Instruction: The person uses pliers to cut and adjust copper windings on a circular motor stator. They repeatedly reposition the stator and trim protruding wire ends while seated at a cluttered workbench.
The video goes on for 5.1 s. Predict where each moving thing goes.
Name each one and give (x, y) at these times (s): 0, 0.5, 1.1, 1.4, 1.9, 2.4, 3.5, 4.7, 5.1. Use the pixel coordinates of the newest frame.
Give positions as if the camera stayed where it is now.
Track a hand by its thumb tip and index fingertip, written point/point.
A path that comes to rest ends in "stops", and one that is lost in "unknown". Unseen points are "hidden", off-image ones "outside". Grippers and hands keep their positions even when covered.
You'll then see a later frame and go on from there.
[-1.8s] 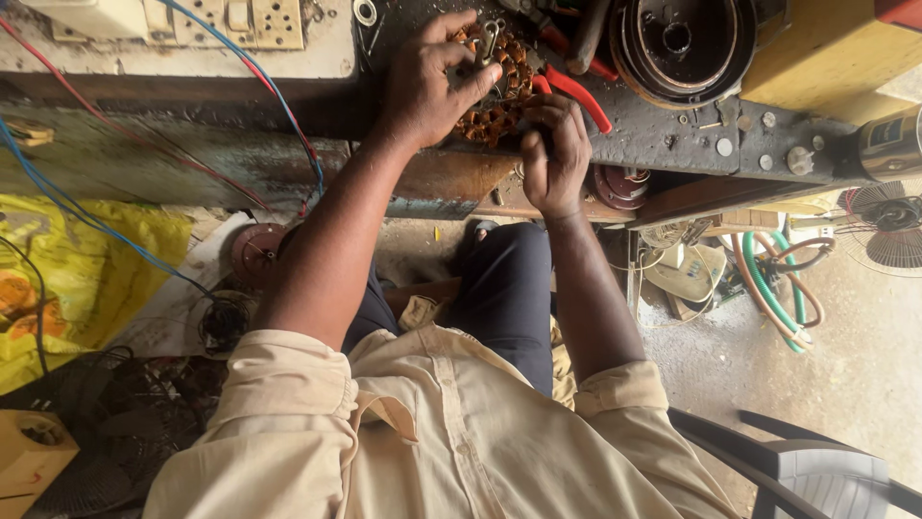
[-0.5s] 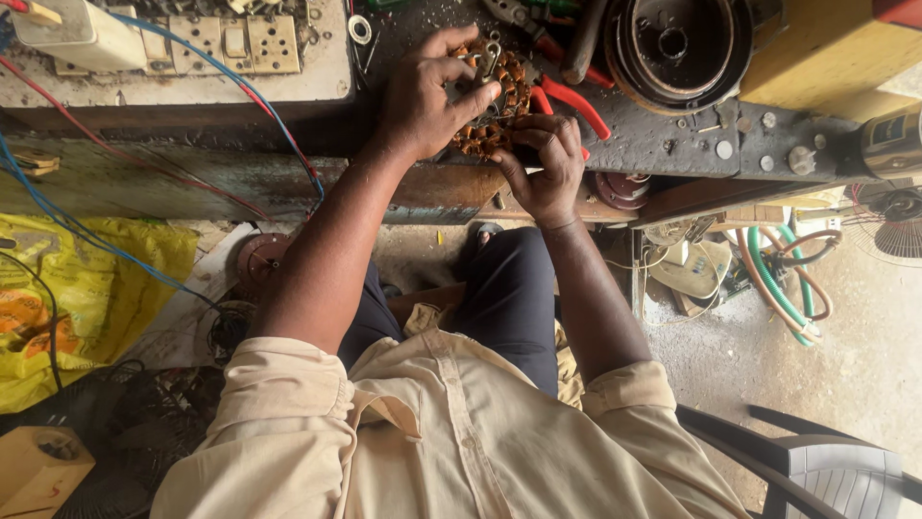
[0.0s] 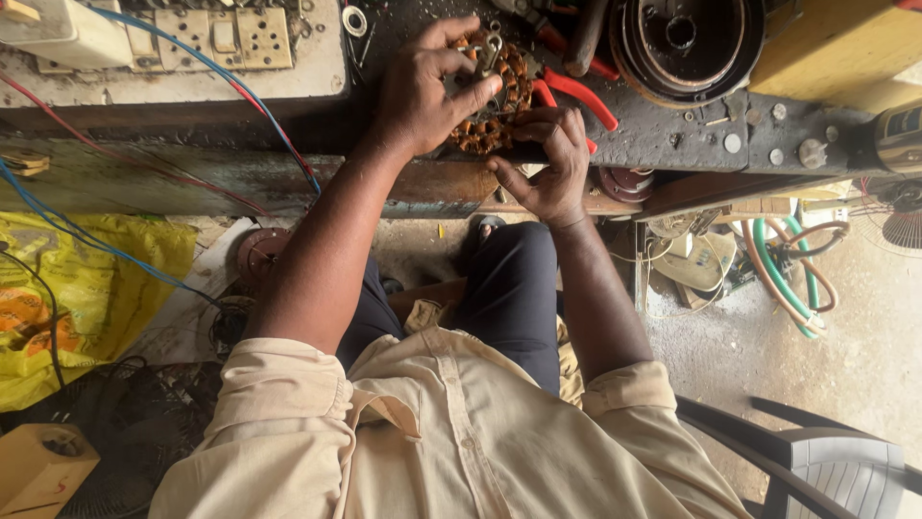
left hand: (495, 86)/(474, 85) (494, 86)/(475, 83) (495, 86)/(474, 85) (493, 87)/(474, 88) (495, 88)/(473, 88) (495, 89)/(476, 88) (498, 91)/(478, 76) (498, 82)/(485, 56) (497, 81)/(484, 63)
right hand: (488, 152)/(519, 137) (491, 150)/(496, 135) (509, 138)/(514, 139) (507, 149)/(514, 121) (496, 153)/(499, 141) (499, 151)/(509, 143) (525, 137)/(533, 126) (517, 113)/(519, 115) (537, 104)/(533, 111)

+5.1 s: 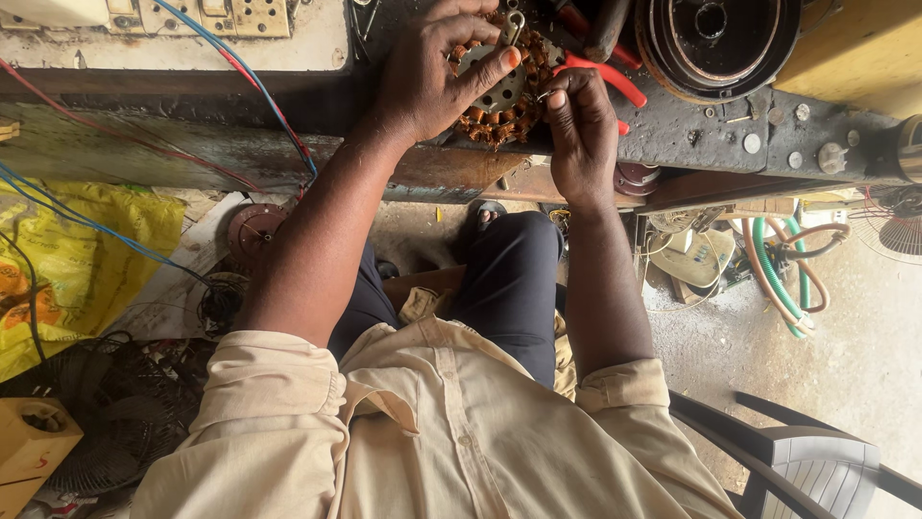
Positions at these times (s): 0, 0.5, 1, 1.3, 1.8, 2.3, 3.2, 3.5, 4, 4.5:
right hand: (555, 90)/(549, 98) (628, 78)/(611, 80) (576, 95)/(579, 87) (529, 119)/(545, 77) (516, 117)/(524, 81) (544, 94)/(542, 93) (537, 114)/(546, 100) (542, 105)/(558, 105) (563, 85)/(566, 92) (597, 83)/(589, 87)

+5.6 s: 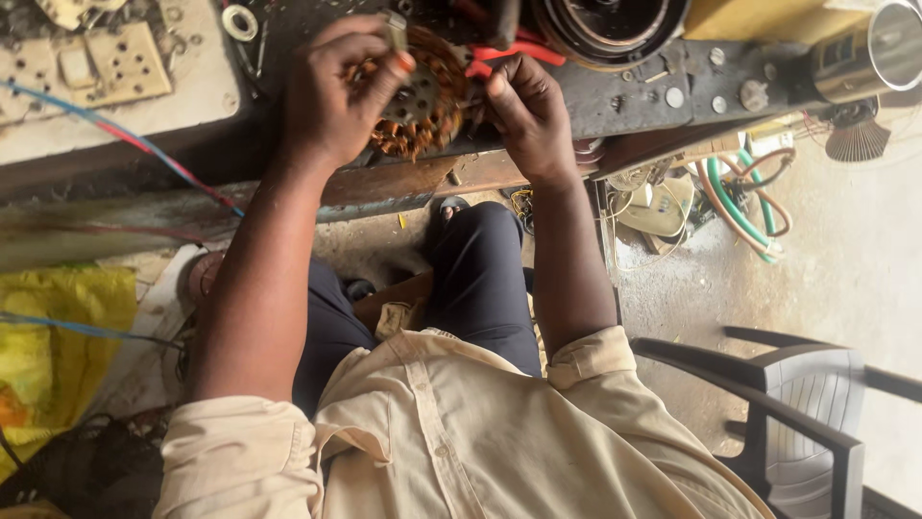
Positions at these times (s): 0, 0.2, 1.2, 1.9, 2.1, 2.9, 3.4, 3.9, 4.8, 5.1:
copper-wound motor stator: (411, 97) (409, 93) (423, 108) (410, 93) (416, 95) (411, 99) (425, 95) (424, 100) (429, 95) (424, 93)
left hand: (408, 62)/(390, 62) (408, 68)/(391, 60) (429, 87)/(401, 71) (431, 79)/(401, 64) (437, 82)/(409, 64) (423, 82)/(400, 61) (424, 77)/(410, 60) (423, 78)/(406, 63) (431, 78)/(413, 62) (426, 88)/(409, 62)
right hand: (496, 77)/(497, 89) (505, 102)/(504, 110) (628, 92)/(633, 88) (617, 49)/(618, 52) (446, 71)/(445, 65) (544, 71)/(530, 57) (505, 94)/(514, 73) (505, 96)/(516, 84) stops

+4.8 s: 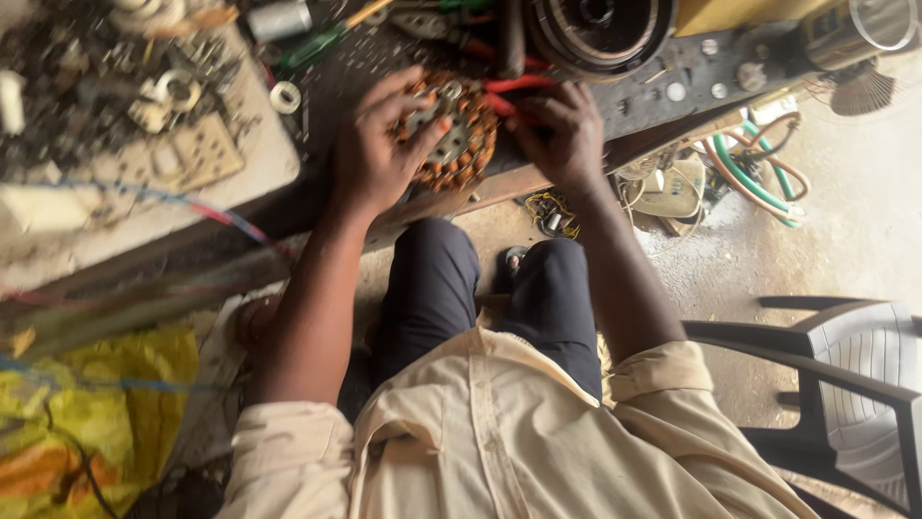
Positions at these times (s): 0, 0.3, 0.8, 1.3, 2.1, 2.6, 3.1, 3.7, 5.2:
left hand: (446, 121)/(426, 108) (442, 131)/(423, 109) (442, 126)/(421, 107) (441, 130)/(420, 112) (436, 132)/(418, 117) (437, 136)/(419, 119) stops
right hand: (512, 120)/(521, 102) (511, 125)/(522, 108) (511, 121)/(523, 105) (509, 125)/(520, 107) (508, 124)/(518, 109) (508, 126)/(518, 110) (508, 127)/(519, 111) (500, 163)/(499, 145) (486, 171)/(484, 160)

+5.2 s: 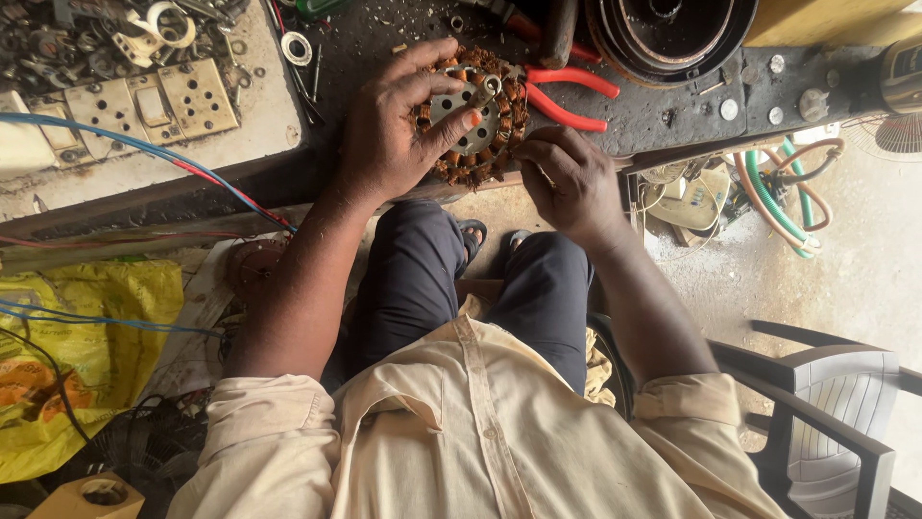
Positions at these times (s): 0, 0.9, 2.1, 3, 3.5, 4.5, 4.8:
copper-wound motor stator: (467, 118) (470, 116) (469, 116) (473, 124) (480, 135) stops
red-handled cutting pliers: (545, 87) (545, 87) (548, 85) (545, 259) (532, 267) (517, 241) (515, 237)
left hand: (478, 117)/(458, 86) (476, 113)/(456, 87) (473, 113)/(455, 85) (476, 118)/(459, 92) (484, 133)/(468, 110) (484, 145)/(471, 121) (484, 146)/(465, 117)
right hand: (519, 160)/(519, 148) (516, 193)/(523, 164) (553, 119)/(558, 99) (555, 279)/(539, 267) (536, 298)/(518, 266) (526, 274)/(515, 256) (525, 266)/(518, 256)

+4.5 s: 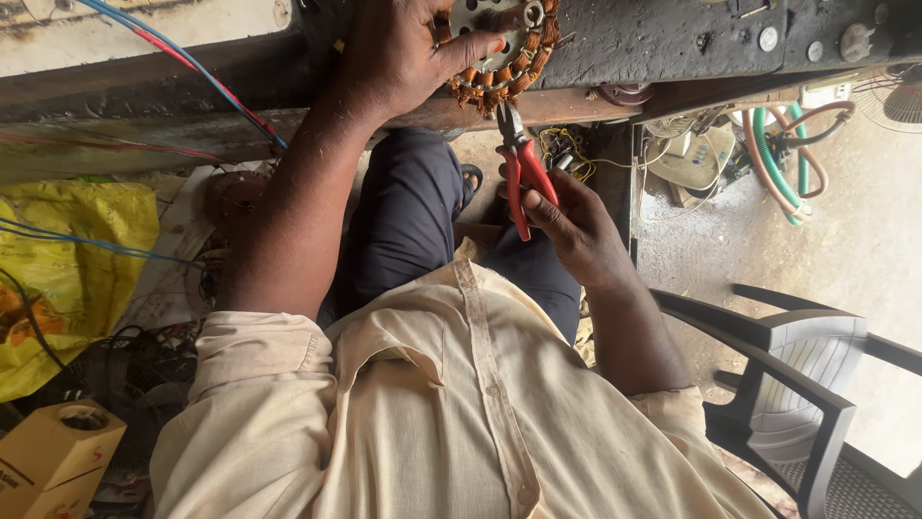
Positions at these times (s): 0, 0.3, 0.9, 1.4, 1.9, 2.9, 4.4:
copper-wound motor stator: (494, 39) (494, 39) (492, 38) (487, 42) (491, 45) (474, 39) (478, 48)
red-handled cutting pliers: (521, 161) (518, 159) (510, 158) (486, 162) (477, 165) (480, 169) (490, 185)
left hand: (493, 48)/(480, 20) (493, 50)/(474, 14) (498, 58)/(475, 19) (503, 72)/(485, 13) (506, 71)/(489, 15) (498, 28)/outside (493, 45)/(476, 3)
right hand: (529, 196)/(517, 182) (529, 189)/(520, 184) (535, 169)/(511, 153) (488, 198)/(461, 184) (451, 199)/(447, 184) (457, 193)/(453, 182) (492, 199)/(464, 178)

